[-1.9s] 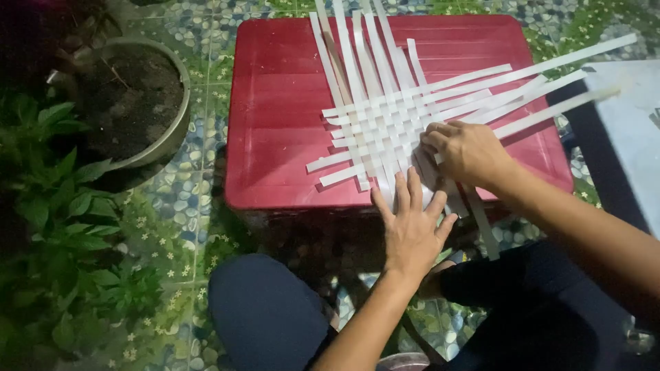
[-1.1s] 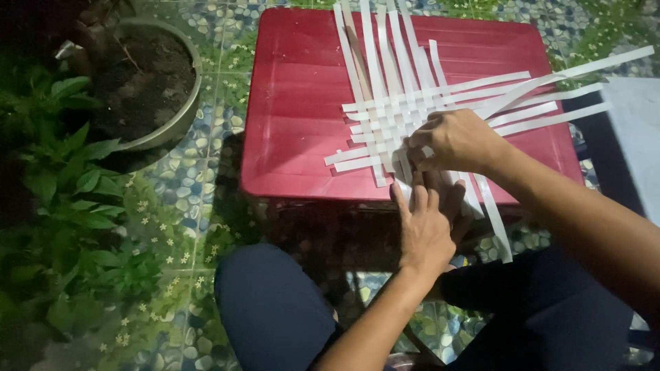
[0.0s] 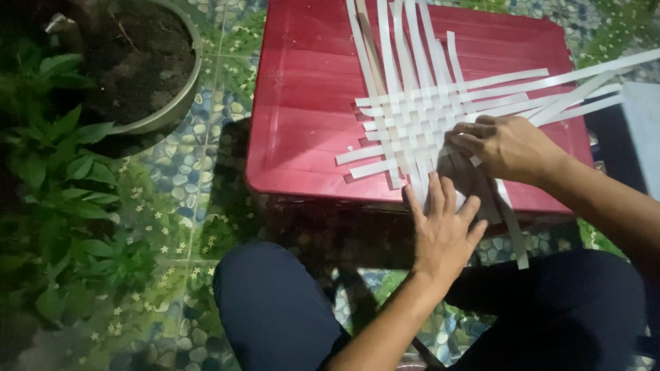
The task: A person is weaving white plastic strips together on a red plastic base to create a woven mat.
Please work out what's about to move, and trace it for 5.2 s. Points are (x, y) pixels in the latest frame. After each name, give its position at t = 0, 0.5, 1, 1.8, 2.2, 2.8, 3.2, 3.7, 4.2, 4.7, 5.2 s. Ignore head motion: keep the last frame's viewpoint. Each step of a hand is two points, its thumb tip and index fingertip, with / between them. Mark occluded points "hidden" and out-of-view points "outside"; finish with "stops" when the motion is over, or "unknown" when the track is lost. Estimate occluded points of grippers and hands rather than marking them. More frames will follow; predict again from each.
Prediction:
long white plastic strip: (567, 101) (571, 106) (566, 99) (606, 111) (603, 146) (614, 152) (613, 160) outside outside (619, 219) (549, 253)
left hand: (484, 220)/(468, 203) (472, 232)/(463, 223) (456, 236)/(453, 236) (455, 229)/(449, 222) (487, 224)/(478, 197) (490, 223)/(479, 188) (493, 225)/(481, 190) (488, 228)/(470, 215) (490, 226)/(478, 193) (492, 225)/(483, 187) (491, 225)/(483, 187)
right hand: (468, 157)/(449, 135) (461, 153)/(456, 149) (460, 152)/(458, 151) (453, 153)/(455, 150) (478, 144)/(483, 128) (485, 143)/(485, 135) (485, 151)/(479, 129) (581, 86)/(616, 50) (642, 87)/(654, 90) (636, 107)/(629, 107) (577, 129)/(582, 127)

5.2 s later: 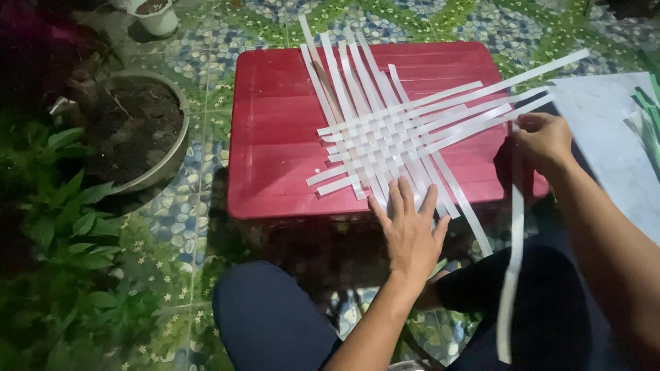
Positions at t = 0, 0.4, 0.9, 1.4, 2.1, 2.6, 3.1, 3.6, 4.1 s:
long white plastic strip: (517, 237) (533, 229) (552, 182) (531, 179) (522, 190) hidden hidden hidden hidden
right hand: (511, 124)/(517, 122) (502, 122)/(512, 119) (535, 129)/(533, 126) (481, 119)/(509, 111) (484, 117)/(478, 129) (496, 111)/(492, 118) (485, 109)/(487, 112) (488, 115)/(486, 117) (471, 120)/(470, 121)

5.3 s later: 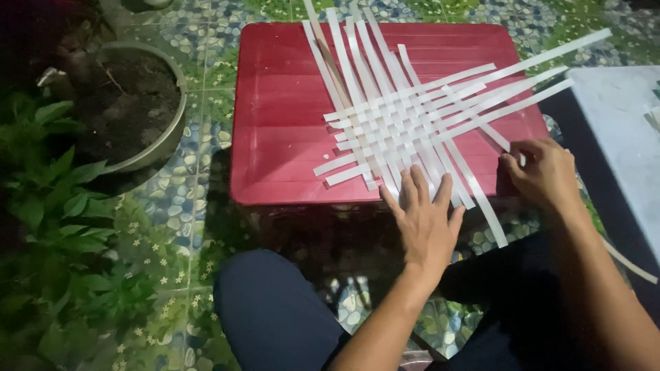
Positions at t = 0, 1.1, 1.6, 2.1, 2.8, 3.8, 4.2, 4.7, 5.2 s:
long white plastic strip: (521, 160) (514, 178) (514, 178) (514, 178) (514, 178) (514, 178) (499, 160) (522, 148) (513, 120)
left hand: (463, 206)/(447, 174) (474, 132)/(454, 106) (466, 133)/(452, 113) (465, 138)/(451, 118) (465, 138)/(452, 116) (461, 126)/(447, 109) stops
right hand: (505, 155)/(509, 157) (490, 124)/(492, 106) (448, 82)/(446, 83) (445, 81)/(443, 79) (443, 91)/(443, 81) (461, 95)/(457, 73) (500, 181)/(508, 166) (526, 155)/(531, 153) (507, 115)/(518, 125)

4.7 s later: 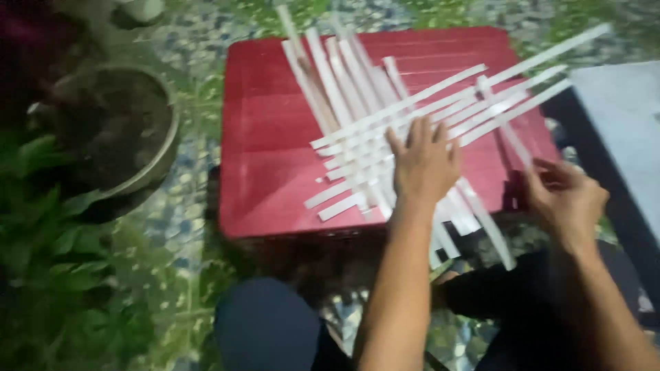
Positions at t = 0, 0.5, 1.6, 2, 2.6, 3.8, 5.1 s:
long white plastic strip: (526, 161) (514, 131) (491, 134) (466, 166) (471, 168) (464, 167) (458, 172)
left hand: (456, 142)/(443, 124) (457, 142)/(444, 121) (463, 145)/(443, 122) (461, 141)/(442, 119) (461, 143)/(440, 114) (450, 158)/(438, 147) (450, 154)/(438, 138)
right hand: (530, 166)/(536, 164) (508, 124)/(521, 134) (492, 132)/(491, 133) (461, 167)/(461, 150) (446, 86)/(479, 54) (412, 89)/(407, 70) (411, 72)/(417, 74)

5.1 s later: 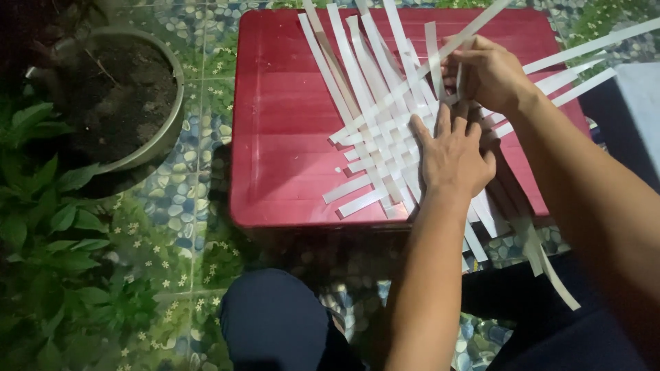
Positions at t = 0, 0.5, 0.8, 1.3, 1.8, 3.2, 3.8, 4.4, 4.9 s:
long white plastic strip: (497, 170) (499, 170) (498, 171) (501, 171) (505, 171) (517, 169) (511, 157) (509, 171) (509, 171)
left hand: (489, 150)/(474, 131) (493, 145)/(476, 126) (489, 148)/(473, 126) (490, 149)/(474, 128) (487, 152)/(474, 131) (492, 130)/(456, 102) (493, 130)/(471, 101) (499, 127)/(466, 112) (453, 138)/(447, 131)
right hand: (453, 56)/(462, 58) (461, 52)/(448, 28) (457, 58)/(448, 42) (454, 56)/(447, 47) (451, 41)/(444, 42) (543, 220)/(547, 200) (517, 171)/(507, 161) (426, 93)/(412, 70) (415, 106)/(400, 91)

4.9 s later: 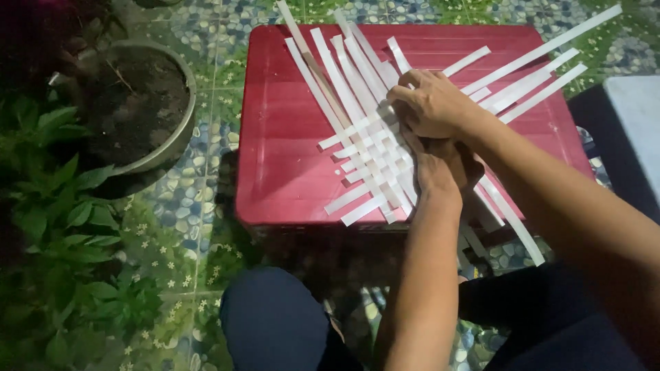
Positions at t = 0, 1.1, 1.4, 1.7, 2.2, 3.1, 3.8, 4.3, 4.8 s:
woven white strip mat: (384, 150) (384, 150) (384, 150) (390, 156) (406, 148) (403, 152) (397, 155) (395, 153) (391, 155)
left hand: (441, 146)/(437, 140) (451, 157)/(446, 159) (457, 165)/(454, 167) (461, 166)/(461, 159) (420, 120)/(400, 83) (417, 104)/(440, 95) (397, 94)/(428, 85) stops
right hand: (409, 117)/(395, 103) (403, 120)/(384, 116) (404, 125)/(386, 120) (408, 122)/(391, 120) (414, 133)/(408, 108) (415, 139)/(412, 130) (403, 143)/(399, 122) (399, 140)/(395, 124) (400, 142)/(395, 128)

